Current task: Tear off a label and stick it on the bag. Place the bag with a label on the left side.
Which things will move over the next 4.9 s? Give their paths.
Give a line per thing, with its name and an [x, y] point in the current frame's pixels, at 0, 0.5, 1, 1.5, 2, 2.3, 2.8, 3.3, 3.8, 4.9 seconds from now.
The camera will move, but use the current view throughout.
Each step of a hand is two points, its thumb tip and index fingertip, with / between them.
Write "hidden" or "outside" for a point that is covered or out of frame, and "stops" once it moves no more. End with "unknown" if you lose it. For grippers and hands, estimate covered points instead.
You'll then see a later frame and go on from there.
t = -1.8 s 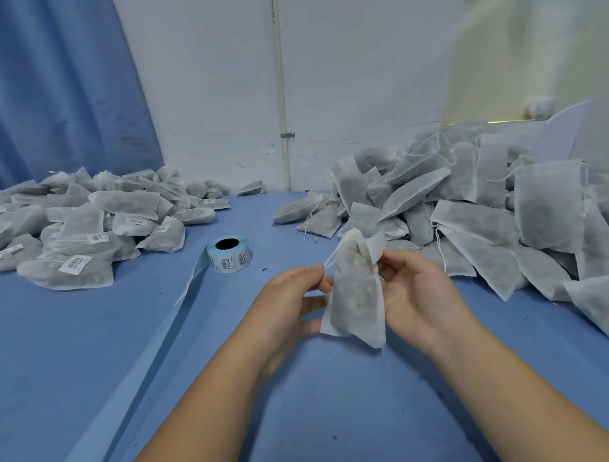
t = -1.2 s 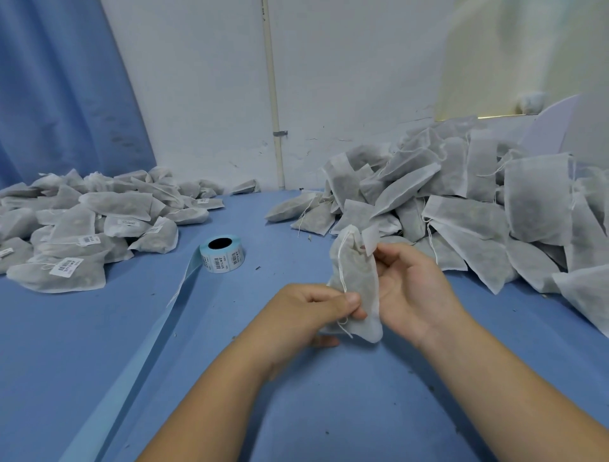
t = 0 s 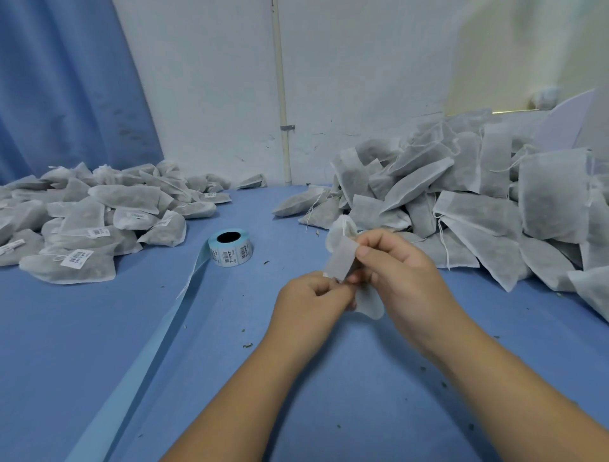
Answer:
white drawstring herb bag (first): [350, 270] [350, 270] [348, 278] [333, 262] [326, 263] [324, 262] [320, 261] [336, 268] [342, 270] [250, 254]
white barcode label (first): [342, 259] [362, 237] [367, 234] [356, 244] [348, 248] [343, 250] [335, 254] [345, 263] [345, 265] [241, 242]
left hand: [355, 287]/[349, 313] [363, 286]/[358, 305] [366, 296]/[364, 283] [354, 275]/[335, 257] [353, 276]/[329, 259] [351, 276]/[324, 257] [331, 247]/[323, 256] [330, 252]/[337, 265] [354, 268]/[345, 266] [178, 233]/[199, 239]
right hand: [357, 254]/[351, 258] [376, 238]/[371, 239] [377, 236]/[376, 236] [376, 252]/[380, 257] [357, 266]/[358, 268] [348, 271]/[346, 273] [352, 278]/[321, 267] [333, 266]/[336, 266] [354, 242]/[350, 268] [220, 253]/[221, 258]

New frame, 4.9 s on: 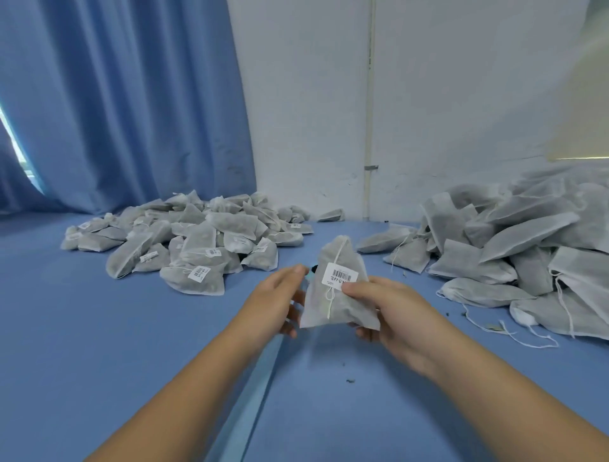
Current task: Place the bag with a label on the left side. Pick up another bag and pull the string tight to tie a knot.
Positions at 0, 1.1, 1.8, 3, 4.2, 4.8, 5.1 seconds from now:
white drawstring herb bag (first): [339, 288] [200, 238] stops
white barcode label (first): [339, 277] [193, 235] [193, 235] hidden hidden hidden hidden
white drawstring herb bag (second): [526, 235] [526, 235] [526, 235] [543, 281] [485, 353] [501, 362] [506, 377]
left hand: [301, 266]/[314, 273] [255, 287]/[265, 283] [408, 291]/[423, 295] [441, 305]/[457, 298] [495, 325]/[505, 340] [559, 362]/[531, 339] [565, 376]/[539, 362]
right hand: [339, 289]/[338, 294] [281, 245]/[280, 248] [445, 314]/[440, 316] [557, 279]/[568, 294] [519, 307]/[509, 325] [560, 309]/outside outside

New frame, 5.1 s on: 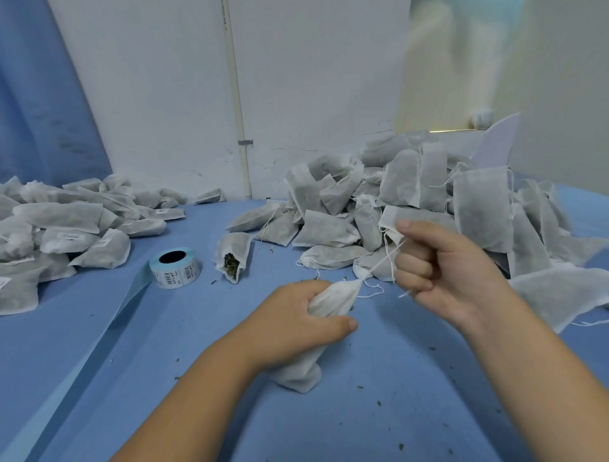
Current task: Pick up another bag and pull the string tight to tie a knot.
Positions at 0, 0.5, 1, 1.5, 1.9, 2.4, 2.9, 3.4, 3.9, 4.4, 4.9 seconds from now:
white drawstring herb bag (second): [316, 333] [319, 397] [317, 380] [316, 364] [309, 356] [300, 373] [302, 379] [301, 376] [302, 388] [281, 391] [284, 388]
left hand: [356, 322]/[348, 312] [368, 257]/[374, 230] [381, 264]/[391, 292] [361, 270]/[365, 302] [349, 269]/[370, 251] [329, 281]/[348, 263] [358, 284]/[369, 310] [333, 272]/[334, 290] [337, 291]/[336, 315] [346, 293]/[353, 308] [352, 289]/[343, 303]
right hand: [395, 230]/[438, 242] [379, 228]/[393, 253] [390, 237]/[404, 255] [371, 246]/[378, 263] [346, 260]/[342, 272] [345, 268]/[345, 280] [348, 271]/[346, 279] [343, 263]/[341, 269] [339, 296]/[341, 301] [360, 306]/[351, 310] [358, 299]/[353, 304]

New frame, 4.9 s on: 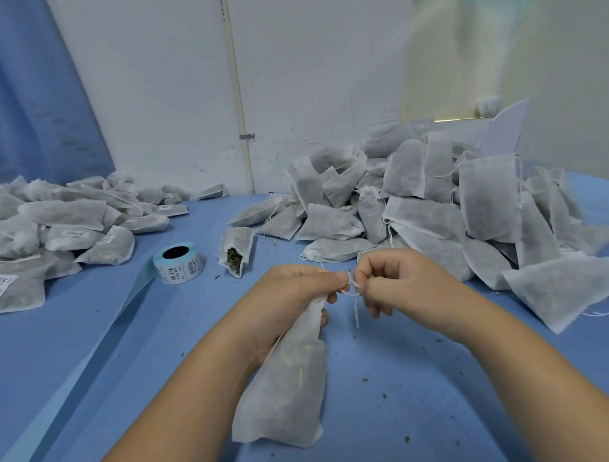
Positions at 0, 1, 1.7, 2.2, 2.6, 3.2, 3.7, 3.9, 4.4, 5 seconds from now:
white drawstring herb bag (second): [287, 381] [291, 378] [290, 377] [292, 381] [293, 380] [288, 382] [269, 377] [272, 375] [276, 359] [310, 302]
left hand: [356, 281]/[347, 295] [346, 272]/[342, 293] [355, 286]/[348, 304] [356, 298]/[353, 303] [350, 292]/[342, 302] [347, 294]/[343, 313] [319, 295]/[325, 310] [323, 308]/[322, 321] [310, 322]/[299, 335] [298, 258]/[309, 272]
right hand: [362, 291]/[357, 296] [341, 282]/[330, 285] [344, 291]/[343, 297] [341, 287]/[339, 287] [340, 278]/[342, 291] [341, 291]/[349, 299] [373, 280]/[376, 286] [382, 265]/[383, 274] [388, 253]/[390, 260] [322, 306]/[324, 310]

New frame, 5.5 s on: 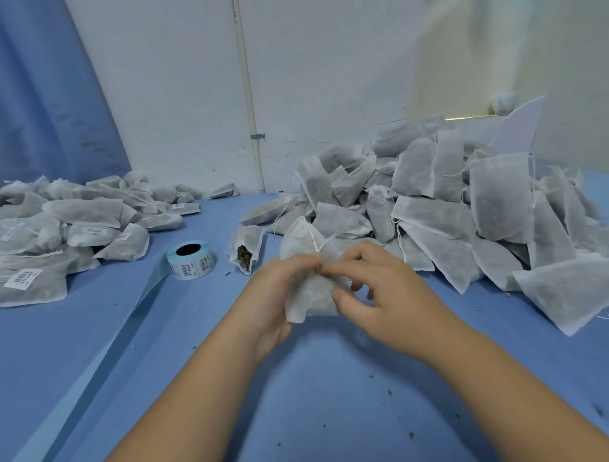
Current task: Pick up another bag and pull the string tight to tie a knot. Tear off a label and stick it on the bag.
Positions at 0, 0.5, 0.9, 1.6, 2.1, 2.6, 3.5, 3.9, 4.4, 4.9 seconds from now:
white drawstring herb bag (second): [309, 271] [228, 277] [41, 294] [93, 312] [96, 339] [76, 341] [99, 358] [103, 365] [102, 365] [74, 324]
white barcode label (second): hidden hidden hidden hidden hidden [118, 301] [128, 302] [129, 304] [137, 300] [162, 288]
label roll with blue backing strip: [190, 260] [190, 260] [190, 260] [189, 260] [176, 263] [174, 268] [182, 268] stops
left hand: [318, 261]/[334, 264] [229, 274]/[237, 269] [38, 290]/[41, 280] [71, 304]/[90, 292] [107, 322]/[121, 323] [103, 308]/[114, 312] [122, 320]/[127, 316] [124, 322]/[134, 325] [121, 324]/[129, 327] [61, 302]/[77, 312]
right hand: [334, 292]/[314, 274] [278, 307]/[257, 298] [170, 306]/[167, 311] [152, 310]/[150, 299] [129, 306]/[137, 290] [126, 340]/[131, 319] [120, 313]/[137, 315] [117, 312]/[135, 318] [149, 311]/[146, 321] [181, 290]/[174, 298]

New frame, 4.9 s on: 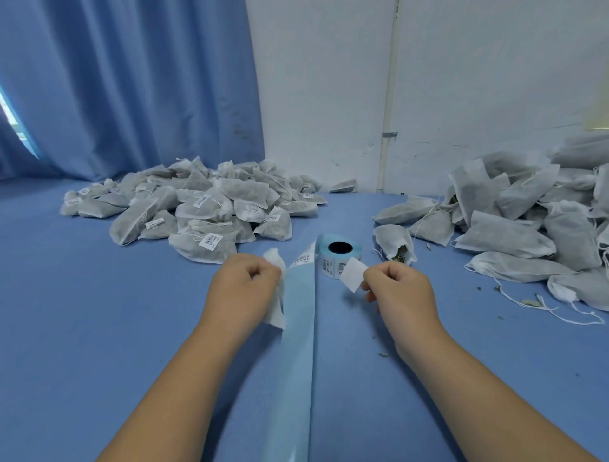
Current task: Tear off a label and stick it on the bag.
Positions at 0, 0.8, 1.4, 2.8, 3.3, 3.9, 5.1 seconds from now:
white drawstring herb bag (second): [274, 291] [454, 264] [456, 290] [454, 288] [456, 296] [461, 302] [459, 306]
white barcode label (second): [353, 274] [536, 258] [496, 268] hidden [457, 290] [467, 289] [468, 291]
left hand: [266, 269]/[277, 280] [455, 259]/[463, 220] [480, 294]/[444, 262] [472, 297]/[454, 273] [457, 302]/[469, 296] [448, 274]/[459, 282] [459, 266]/[460, 286]
right hand: [368, 280]/[363, 286] [556, 269]/[547, 277] [506, 270]/[502, 277] [486, 285]/[489, 297] [465, 299]/[450, 295] [461, 289]/[462, 285] [456, 298]/[445, 292]

